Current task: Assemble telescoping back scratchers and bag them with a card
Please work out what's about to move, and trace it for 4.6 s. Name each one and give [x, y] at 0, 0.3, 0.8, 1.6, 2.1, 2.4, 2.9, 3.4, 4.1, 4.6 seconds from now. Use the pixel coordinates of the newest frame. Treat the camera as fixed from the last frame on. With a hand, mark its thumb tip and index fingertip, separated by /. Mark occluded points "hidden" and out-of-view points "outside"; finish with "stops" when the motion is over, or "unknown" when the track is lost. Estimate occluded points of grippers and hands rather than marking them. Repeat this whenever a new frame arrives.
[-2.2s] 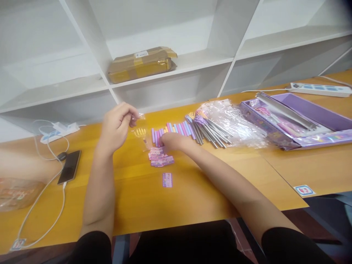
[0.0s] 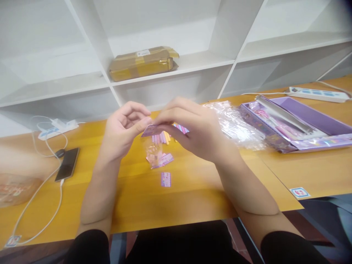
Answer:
clear bag containing a yellow back scratcher: [153, 148] [153, 149] [154, 150] [157, 150] [160, 151] [161, 150] [162, 153] [161, 152] [161, 142] [162, 141]
purple label card: [151, 131] [151, 133] [150, 135] [153, 136] [151, 132] [150, 127] [150, 131] [150, 128] [154, 112] [157, 112]
left hand: [152, 119]/[148, 116] [153, 119]/[150, 117] [153, 117]/[148, 115] [152, 119]/[147, 114] [134, 105]/[142, 111] [145, 116]/[145, 117] [152, 120]/[147, 124] [157, 123]/[151, 125] [156, 114]/[154, 117] [154, 112]/[151, 122]
right hand: [163, 123]/[153, 129] [166, 123]/[149, 130] [159, 130]/[149, 136] [153, 145]/[149, 117] [151, 139]/[144, 141] [151, 133]/[149, 139] [151, 136]/[154, 144] [151, 133]/[157, 143] [156, 112]/[158, 126] [164, 107]/[168, 125]

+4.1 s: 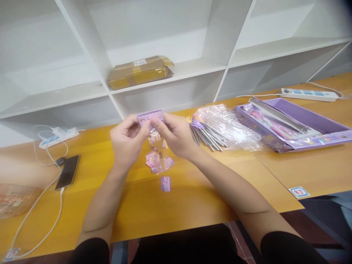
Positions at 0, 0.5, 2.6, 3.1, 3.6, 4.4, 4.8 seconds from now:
clear bag containing a yellow back scratcher: [157, 147] [158, 146] [263, 121] [281, 121] stops
yellow handle grip: hidden hidden [164, 141] [164, 141] [164, 141] [162, 131] [149, 115]
telescoping metal rod with yellow claw: hidden hidden hidden hidden hidden [211, 113] [207, 97]
left hand: [152, 122]/[150, 124] [150, 119]/[148, 129] [159, 136]/[163, 130] [149, 131]/[151, 131] [168, 151]/[165, 129] [166, 141]/[160, 122] [147, 118]/[150, 122]
right hand: [151, 119]/[155, 132] [159, 115]/[163, 131] [263, 119]/[268, 115] unknown

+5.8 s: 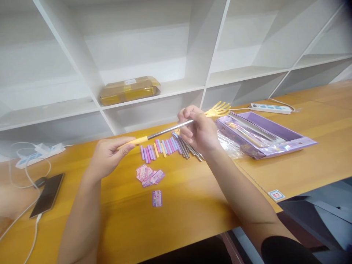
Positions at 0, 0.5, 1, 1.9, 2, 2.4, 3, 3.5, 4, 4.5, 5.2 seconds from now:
yellow handle grip: [137, 142] [138, 142] [125, 135] [127, 137] [127, 138] [127, 138] [133, 140] [142, 140] [144, 142] [133, 142] [113, 152]
telescoping metal rod with yellow claw: [186, 123] [188, 125] [168, 119] [167, 125] [167, 125] [165, 126] [167, 129] [171, 130] [172, 131] [162, 135] [151, 141]
left hand: [133, 144]/[137, 142] [132, 146]/[137, 143] [120, 139]/[124, 137] [124, 141]/[128, 140] [123, 141]/[128, 140] [123, 142]/[128, 139] [130, 142]/[134, 141] [138, 144]/[143, 142] [141, 146]/[144, 145] [130, 144]/[132, 148] [129, 149]/[134, 149]
right hand: [186, 113]/[188, 117] [193, 111]/[192, 120] [194, 106]/[196, 100] [188, 112]/[195, 110] [188, 112]/[195, 110] [184, 115]/[191, 111] [179, 119]/[185, 116] [179, 121]/[186, 118] [179, 126]/[183, 120] [174, 138]/[174, 132] [162, 142]/[162, 137]

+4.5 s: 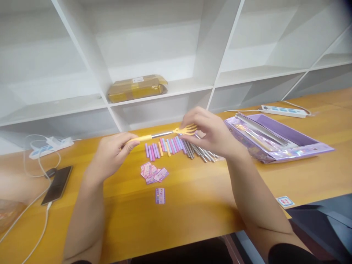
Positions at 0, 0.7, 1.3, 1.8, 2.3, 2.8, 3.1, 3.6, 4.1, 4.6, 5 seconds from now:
yellow handle grip: [141, 139] [122, 147] [104, 155] [107, 149] [101, 143] [93, 139] [94, 138] [92, 136] [90, 134] stops
telescoping metal rod with yellow claw: [169, 133] [158, 139] [153, 145] [153, 142] [154, 134] [153, 132] [152, 132] [152, 125] [158, 122] [164, 119] [166, 120]
left hand: [138, 140]/[138, 145] [137, 146]/[141, 145] [138, 145]/[136, 155] [131, 145]/[134, 153] [126, 141]/[125, 147] [119, 138]/[116, 142] [118, 138]/[115, 142] [102, 136]/[100, 140] [82, 139]/[80, 144] [93, 129]/[90, 132] [91, 129]/[85, 137]
right hand: [181, 136]/[182, 131] [168, 140]/[169, 135] [168, 140]/[161, 142] [170, 137]/[161, 139] [180, 127]/[170, 130] [188, 123]/[177, 127] [186, 124]/[175, 128] [204, 113]/[194, 117] [231, 108]/[222, 107] [238, 110]/[228, 106] [233, 112]/[227, 110]

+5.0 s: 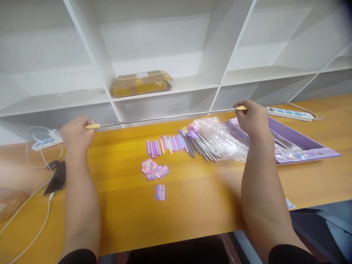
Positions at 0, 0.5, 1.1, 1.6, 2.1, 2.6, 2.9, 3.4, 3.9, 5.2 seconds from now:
yellow handle grip: [92, 127] [97, 126] [99, 124] [98, 123] [117, 125] [122, 124] [121, 124] [154, 134] [155, 136] hidden
telescoping metal rod with yellow claw: [169, 117] [173, 117] [180, 114] [180, 114] [173, 116] [169, 117] [171, 116] [169, 130] [170, 131] [163, 130]
left hand: [93, 122]/[87, 129] [104, 124]/[96, 125] [105, 122]/[103, 124] [103, 124]/[101, 126] [121, 124]/[120, 126] [125, 125]/[124, 126] [124, 125]/[122, 126] [155, 134]/[152, 136] [154, 136]/[152, 137] [148, 133]/[151, 132]
right hand: [238, 111]/[233, 109] [239, 111]/[236, 111] [250, 106]/[247, 106] [254, 106]/[248, 104] [221, 110]/[216, 106] [212, 112]/[207, 108] [216, 111]/[212, 105] [188, 130]/[181, 122] [192, 134]/[181, 129] [174, 131]/[170, 132]

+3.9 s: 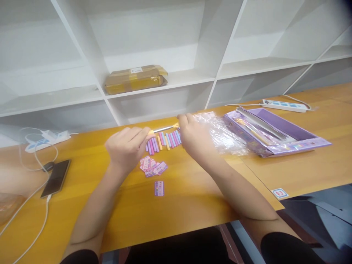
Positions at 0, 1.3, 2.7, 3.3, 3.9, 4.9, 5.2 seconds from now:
yellow handle grip: [150, 133] hidden hidden hidden hidden hidden [79, 120]
telescoping metal rod with yellow claw: [166, 128] [158, 127] [156, 117] [156, 116] [163, 109] [170, 106] [173, 104]
left hand: [149, 133]/[148, 134] [143, 130]/[146, 129] [118, 125]/[128, 121] [117, 125]/[127, 122] [103, 122]/[112, 120] [83, 119]/[88, 120] [85, 120]/[79, 122]
right hand: [188, 129]/[177, 124] [170, 127]/[166, 129] [190, 111]/[181, 114] [193, 109]/[185, 113] [219, 98]/[213, 101] [258, 94]/[247, 94] [263, 90]/[252, 91]

